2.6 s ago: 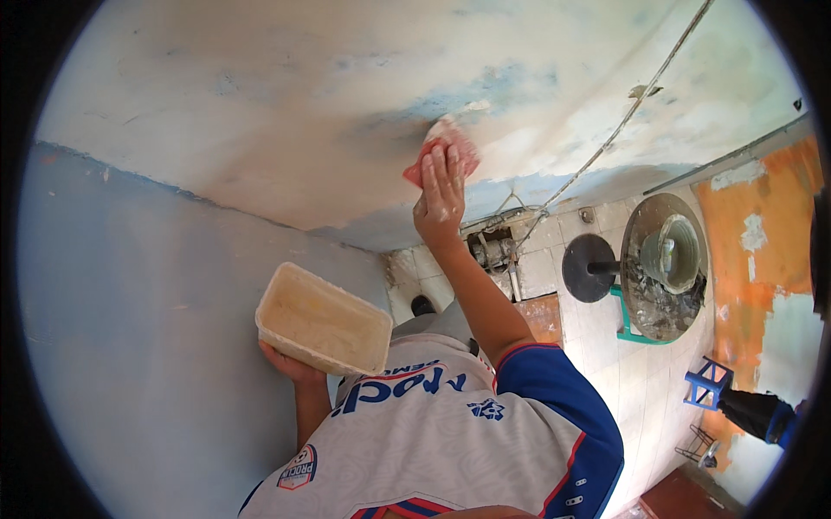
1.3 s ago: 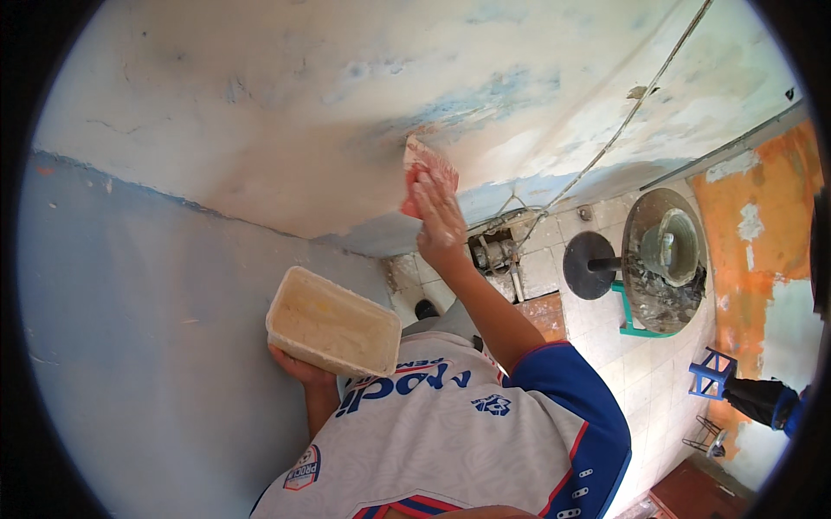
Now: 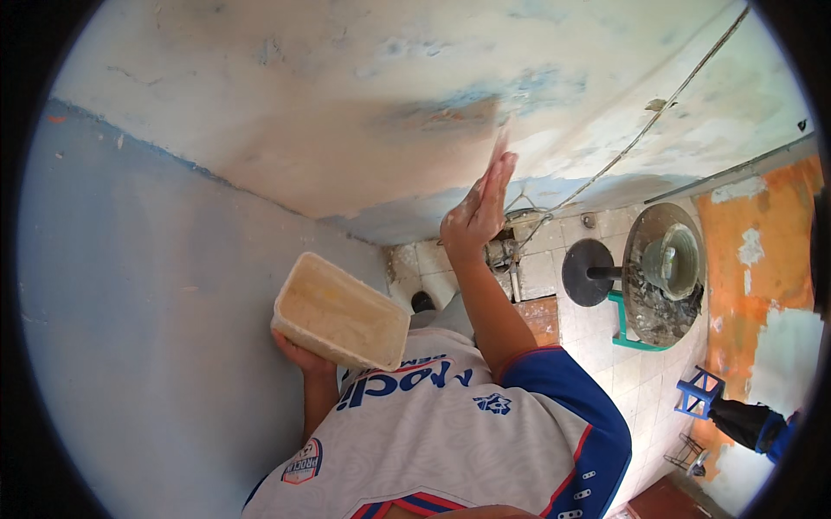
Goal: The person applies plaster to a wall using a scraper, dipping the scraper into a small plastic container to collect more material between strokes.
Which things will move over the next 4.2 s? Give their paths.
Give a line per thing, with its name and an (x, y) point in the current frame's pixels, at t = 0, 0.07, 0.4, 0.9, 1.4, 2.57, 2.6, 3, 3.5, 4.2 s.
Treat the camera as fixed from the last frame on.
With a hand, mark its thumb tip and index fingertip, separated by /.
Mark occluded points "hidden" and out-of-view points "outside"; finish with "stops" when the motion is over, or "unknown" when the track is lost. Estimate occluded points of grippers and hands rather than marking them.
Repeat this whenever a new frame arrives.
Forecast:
red plastic scraper: (499, 152) (518, 147) (436, 152) (458, 169) (483, 165) (412, 172) (424, 174) (424, 165) (446, 157) (575, 109)
cream rectangular plastic container: (341, 314) (340, 315) (341, 314) (343, 312) (343, 313) (336, 311) (336, 310) (341, 304) (334, 280) (344, 269)
right hand: (482, 181)/(497, 159) (493, 169)/(512, 146) (441, 185)/(430, 158) (452, 197)/(448, 167) (468, 186)/(473, 155) (431, 180)/(412, 159) (431, 184)/(413, 161) (437, 189)/(426, 168) (450, 185)/(436, 170) (558, 136)/(573, 114)

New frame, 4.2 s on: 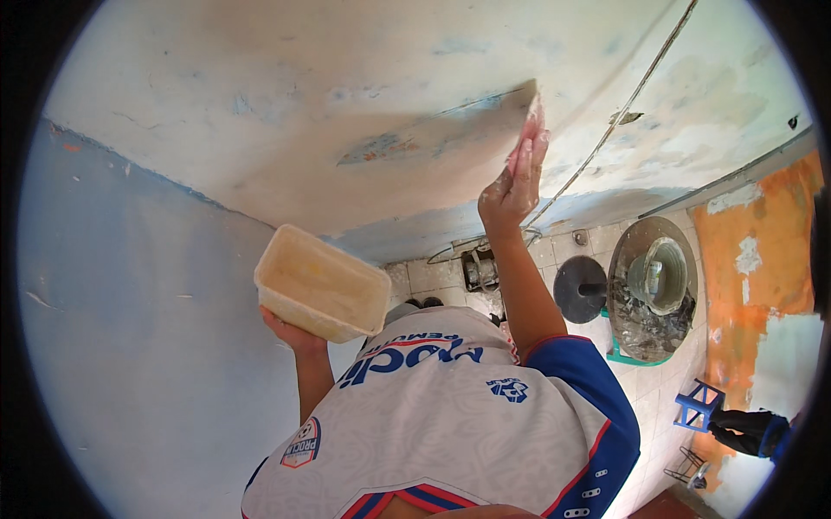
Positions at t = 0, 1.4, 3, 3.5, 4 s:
red plastic scraper: (528, 130) (386, 192) (463, 184) (428, 189) (482, 175)
cream rectangular plastic container: (322, 284) (317, 306) (320, 348) (323, 337) (321, 338)
left hand: (257, 307)/(277, 268) (257, 325)/(273, 290) (262, 354)/(282, 324) (264, 347)/(284, 314) (264, 349)/(284, 317)
right hand: (513, 157)/(526, 135) (400, 214)/(379, 196) (451, 204)/(456, 181) (442, 204)/(435, 185) (474, 191)/(485, 168)

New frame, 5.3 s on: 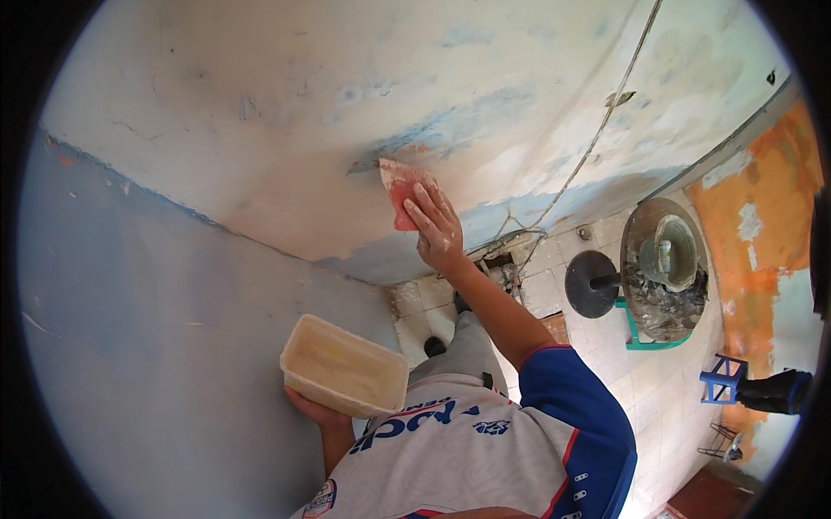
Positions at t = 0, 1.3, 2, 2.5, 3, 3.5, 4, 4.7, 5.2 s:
red plastic scraper: (405, 191) (480, 138) (351, 218) (493, 203) (492, 237) (488, 306) (614, 287) (606, 310) (594, 301)
cream rectangular plastic container: (344, 367) (347, 371) (351, 379) (349, 376) (358, 327) (408, 268) (480, 292) (515, 291) (522, 280)
left hand: (285, 384)/(300, 350) (285, 386)/(301, 353) (286, 396)/(303, 362) (286, 389)/(303, 355) (289, 351)/(310, 312) (329, 313)/(351, 257) (399, 337)/(417, 279) (431, 333)/(433, 257) (462, 268)/(476, 245)
right hand: (432, 203)/(417, 189) (455, 174)/(462, 152) (368, 240)/(354, 223) (498, 219)/(504, 205) (520, 259)/(522, 231) (519, 320)/(511, 307) (636, 291)/(636, 266) (618, 289)/(600, 266) (606, 282)/(588, 261)

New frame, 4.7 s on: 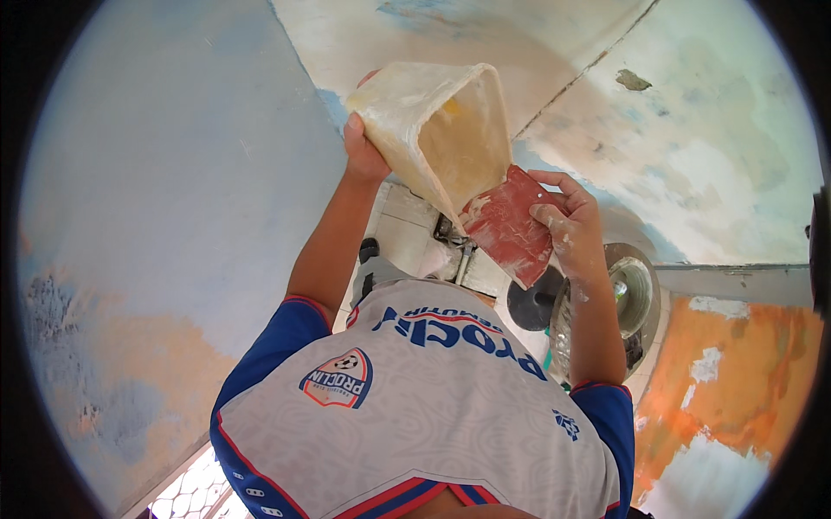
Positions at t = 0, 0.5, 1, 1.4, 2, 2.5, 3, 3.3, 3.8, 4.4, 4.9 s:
red plastic scraper: (512, 223) (510, 228) (512, 215) (524, 200) (487, 120) (467, 54) (418, 47) (477, 61) (482, 98) (397, 95) (354, 69)
cream rectangular plastic container: (435, 140) (461, 177) (448, 201) (436, 204) (342, 171) (311, 179) (301, 193) (303, 199) (300, 197) (293, 203) (300, 202)
left hand: (344, 111)/(389, 74) (415, 125)/(441, 125) (426, 141)/(433, 137) (409, 150)/(415, 146) (291, 151)/(324, 143) (259, 159)/(288, 152) (255, 175)/(283, 169) (256, 179)/(285, 174) (251, 181)/(279, 172) (246, 186)/(275, 181) (256, 185)/(283, 180)
right hand: (534, 209)/(527, 176) (532, 215)/(526, 188) (530, 208)/(524, 184) (542, 194)/(532, 171) (478, 125)/(489, 112) (442, 69)/(461, 54) (407, 59)/(421, 46) (454, 65)/(469, 58) (459, 111)/(477, 102) (400, 101)/(404, 88) (365, 85)/(370, 71)

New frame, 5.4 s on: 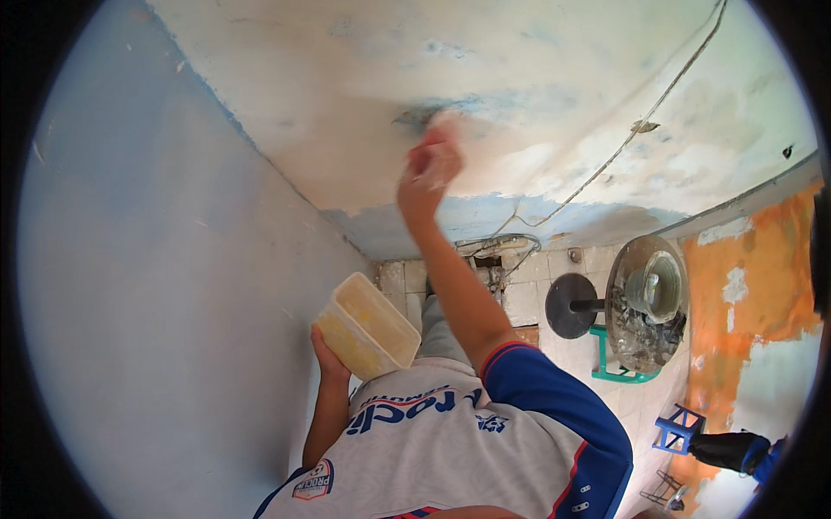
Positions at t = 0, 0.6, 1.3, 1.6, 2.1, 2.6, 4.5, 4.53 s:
red plastic scraper: (435, 138) (373, 177) (507, 271) (537, 328) (572, 321) (558, 289) (428, 164) (444, 157)
cream rectangular plastic container: (366, 327) (361, 319) (401, 305) (425, 296) (477, 276) (463, 309) (346, 359) (346, 360)
right hand: (426, 160)/(430, 150) (394, 189)/(390, 182) (533, 297)/(561, 242) (568, 323)/(579, 289) (588, 298)/(579, 272) (578, 279)/(558, 258) (411, 177)/(428, 148) (415, 178)/(436, 151)

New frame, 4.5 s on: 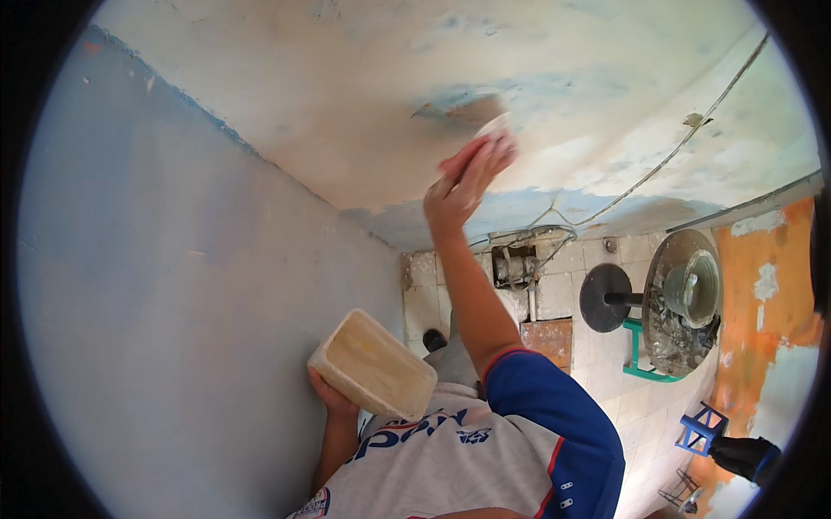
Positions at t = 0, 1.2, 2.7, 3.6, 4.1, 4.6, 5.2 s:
red plastic scraper: (475, 148) (491, 120) (531, 141) (584, 165) (543, 178) (438, 207) (391, 209)
right hand: (442, 172)/(466, 142) (462, 162)/(480, 127) (497, 169)/(526, 142) (561, 178)/(581, 168) (527, 196)/(540, 183) (439, 220)/(435, 198) (405, 230)/(402, 207)

